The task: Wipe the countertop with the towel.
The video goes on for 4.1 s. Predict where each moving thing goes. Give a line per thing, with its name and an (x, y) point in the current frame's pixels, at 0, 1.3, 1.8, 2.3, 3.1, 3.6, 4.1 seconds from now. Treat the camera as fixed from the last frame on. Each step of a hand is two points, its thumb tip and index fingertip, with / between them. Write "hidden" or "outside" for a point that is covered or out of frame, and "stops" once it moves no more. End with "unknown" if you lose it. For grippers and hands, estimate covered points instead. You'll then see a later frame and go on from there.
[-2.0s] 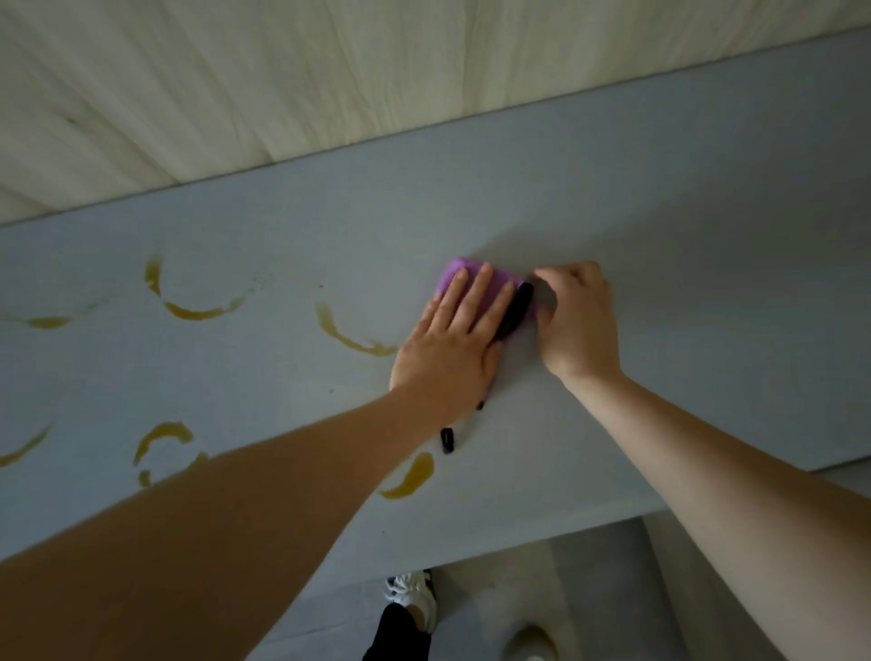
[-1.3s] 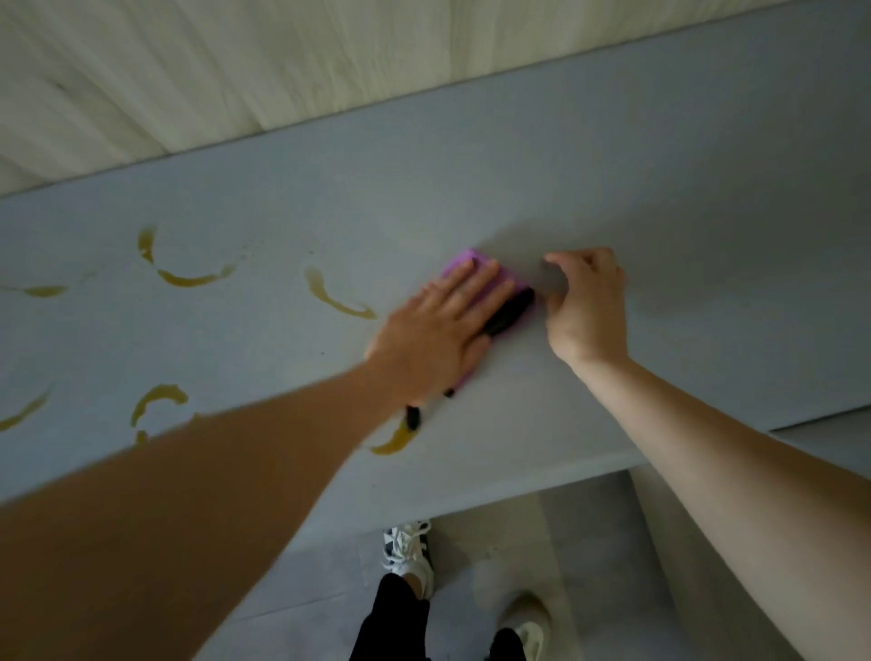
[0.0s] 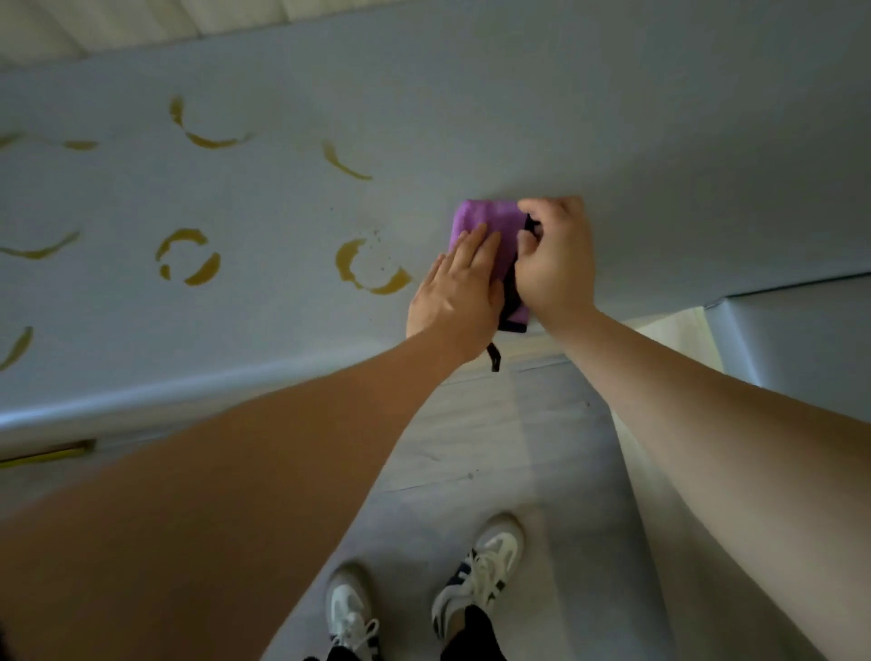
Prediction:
purple towel with black trim: (491, 259) (366, 308) (372, 295) (351, 287) (388, 179) (362, 161) (344, 183)
left hand: (499, 272)/(493, 222) (288, 333)/(291, 296) (289, 331)/(291, 292) (291, 332)/(290, 293) (294, 243)/(295, 193) (293, 246)/(294, 190) (270, 217)/(291, 178)
right hand: (531, 232)/(524, 201) (354, 340)/(338, 277) (352, 326)/(346, 263) (333, 321)/(323, 259) (359, 205)/(364, 157) (341, 191)/(335, 140) (325, 212)/(308, 164)

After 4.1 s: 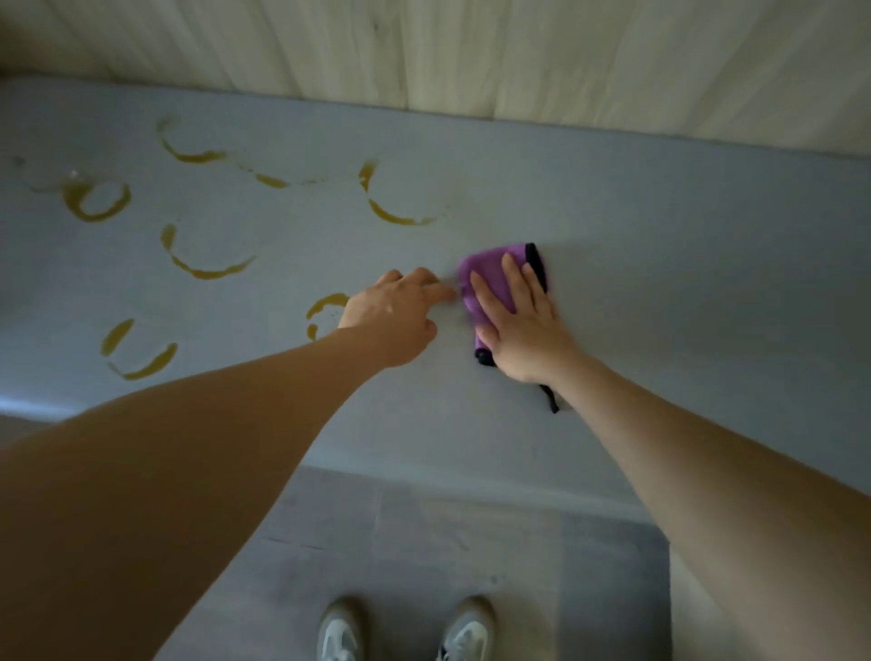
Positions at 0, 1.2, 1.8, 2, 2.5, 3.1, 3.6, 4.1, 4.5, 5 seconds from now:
purple towel with black trim: (506, 296) (520, 147) (516, 148) (578, 149) (455, 137) (419, 130) (406, 127) (445, 188) (482, 180) (423, 166)
left hand: (430, 312)/(458, 277) (447, 177)/(456, 138) (446, 180)/(456, 143) (447, 177)/(456, 142) (375, 149)/(393, 125) (366, 161)/(380, 140) (370, 161)/(380, 145) (345, 174)/(368, 150) (344, 218)/(363, 182) (345, 218)/(365, 184)
right hand: (478, 317)/(477, 266) (497, 167)/(507, 114) (485, 176)/(495, 117) (547, 170)/(563, 121) (430, 168)/(433, 112) (414, 162)/(396, 110) (398, 159)/(383, 109) (429, 223)/(424, 167) (451, 202)/(470, 154) (391, 188)/(407, 146)

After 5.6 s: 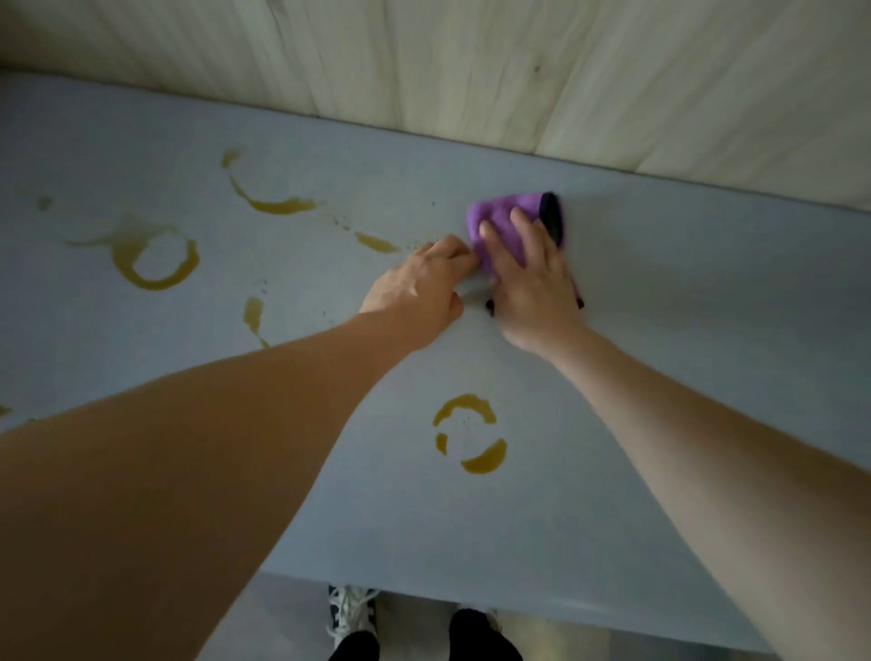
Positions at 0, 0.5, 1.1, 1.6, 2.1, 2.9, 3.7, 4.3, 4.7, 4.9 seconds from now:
purple towel with black trim: (519, 244) (549, 190) (534, 188) (556, 273) (555, 353) (511, 450) (461, 495) (435, 513) (451, 508) (471, 499)
left hand: (455, 290)/(482, 249) (432, 281)/(448, 239) (433, 279)/(448, 240) (429, 322)/(460, 277) (433, 335)/(457, 289) (390, 422)/(426, 379) (359, 475)/(386, 426) stops
right hand: (489, 277)/(491, 216) (523, 221)/(524, 158) (510, 213)/(513, 155) (527, 292)/(538, 246) (527, 371)/(539, 320) (475, 472)/(477, 410) (413, 511)/(436, 447) (389, 534)/(407, 473) (406, 526)/(426, 466) (443, 519)/(453, 455)

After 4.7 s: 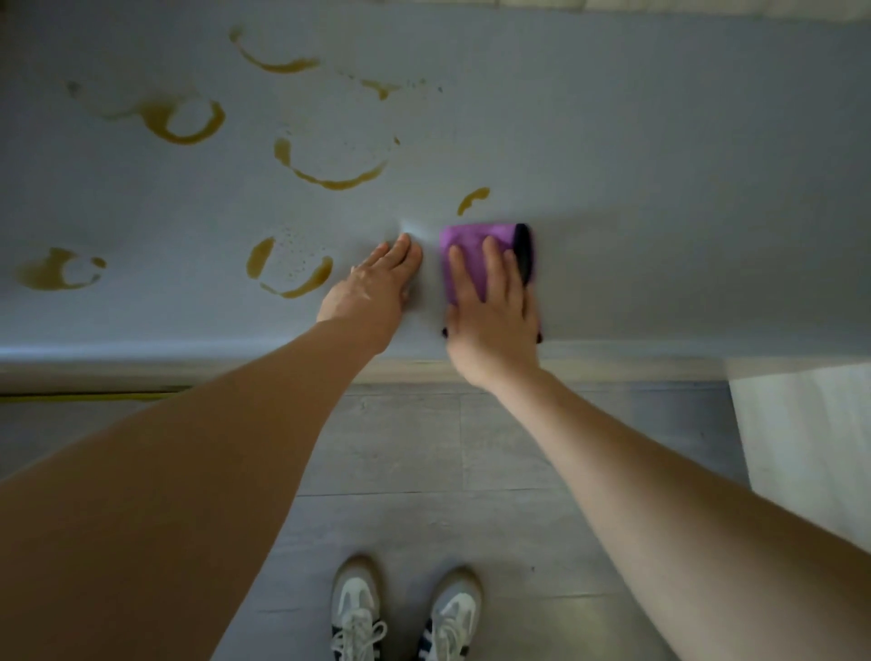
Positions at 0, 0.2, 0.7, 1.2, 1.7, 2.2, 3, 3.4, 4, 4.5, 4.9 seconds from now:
purple towel with black trim: (487, 274) (503, 265) (496, 256) (428, 282) (408, 267) (484, 161) (443, 111) (438, 52) (398, 29) (356, 41) (327, 29)
left hand: (400, 276)/(414, 231) (400, 277)/(414, 232) (400, 273)/(414, 229) (385, 269)/(392, 242) (446, 296)/(428, 230) (515, 192)/(512, 130) (475, 131)/(470, 73) (469, 75)/(461, 17) (408, 34)/outside (383, 57)/(371, 4) (345, 42)/outside
right hand: (451, 303)/(460, 240) (482, 290)/(481, 230) (471, 283)/(480, 223) (418, 305)/(407, 252) (510, 278)/(496, 255) (559, 250)/(552, 217) (512, 167)/(509, 139) (501, 94)/(504, 72) (459, 63)/(455, 41) (451, 73)/(446, 50) (447, 78)/(449, 53)

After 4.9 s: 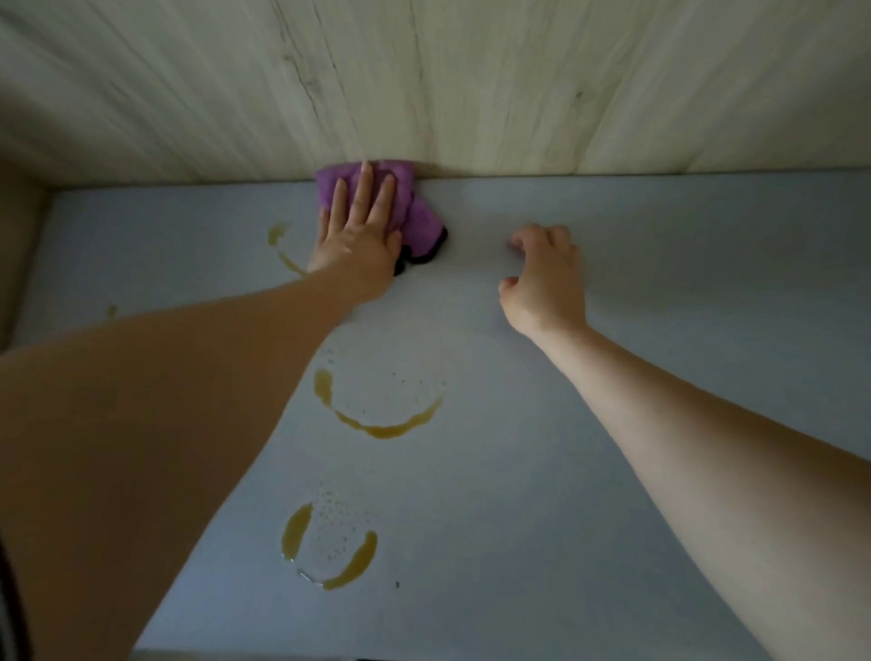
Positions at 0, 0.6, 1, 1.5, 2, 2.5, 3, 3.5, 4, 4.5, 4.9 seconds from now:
purple towel with black trim: (374, 213) (380, 230) (414, 266) (423, 296) (427, 367) (429, 453) (431, 556) (419, 579) (351, 598) (366, 606) (350, 533)
left hand: (393, 226)/(382, 171) (406, 249)/(391, 190) (421, 294)/(426, 230) (432, 324)/(440, 262) (438, 391)/(447, 327) (447, 485)/(457, 418) (460, 593)/(466, 521) (454, 619)/(448, 539) (364, 628)/(372, 570) (375, 625)/(404, 587) (379, 567)/(369, 492)
right hand: (513, 273)/(515, 238) (518, 280)/(515, 239) (525, 322)/(527, 280) (533, 372)/(538, 329) (501, 434)/(510, 390) (502, 494)/(524, 454) (532, 573)/(543, 516) (525, 589)/(534, 532) (535, 609)/(532, 545) (532, 616)/(536, 552) (486, 607)/(475, 548)

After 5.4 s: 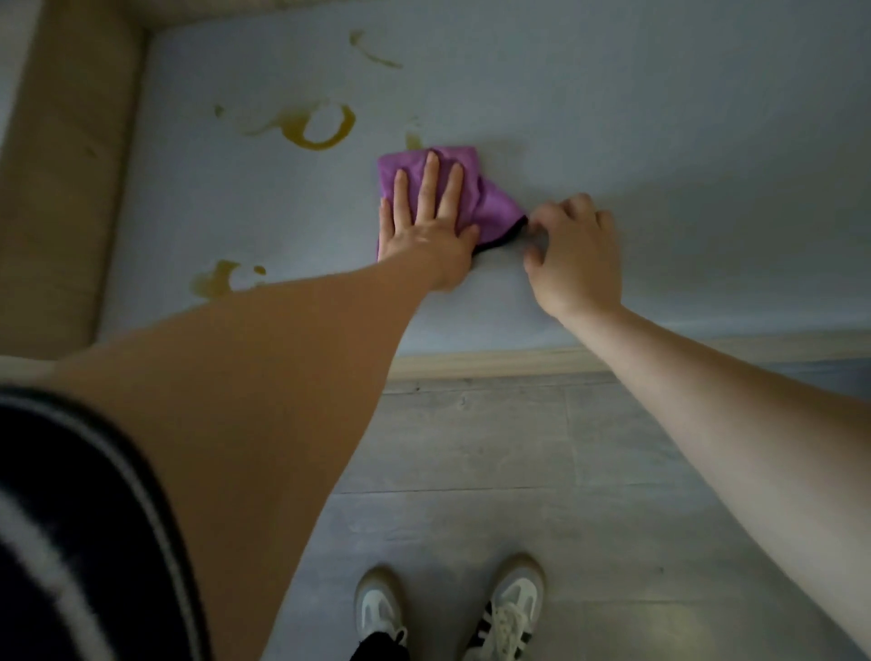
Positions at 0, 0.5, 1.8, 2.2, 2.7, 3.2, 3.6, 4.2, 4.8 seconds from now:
purple towel with black trim: (438, 203) (441, 203) (375, 21) (349, 35) (317, 32) (291, 38) (288, 38) (295, 37) (321, 40)
left hand: (475, 221)/(457, 161) (472, 221)/(456, 160) (387, 33)/outside (374, 46)/outside (347, 46)/outside (317, 50)/outside (301, 59)/(293, 4) (311, 56)/(298, 7) (334, 46)/(330, 0)
right hand: (540, 238)/(536, 223) (529, 200)/(521, 177) (447, 43)/(448, 22) (424, 53)/(430, 17) (425, 55)/(432, 21) (425, 58)/(433, 23) (427, 57)/(434, 25) (429, 57)/(433, 27) (374, 13)/outside

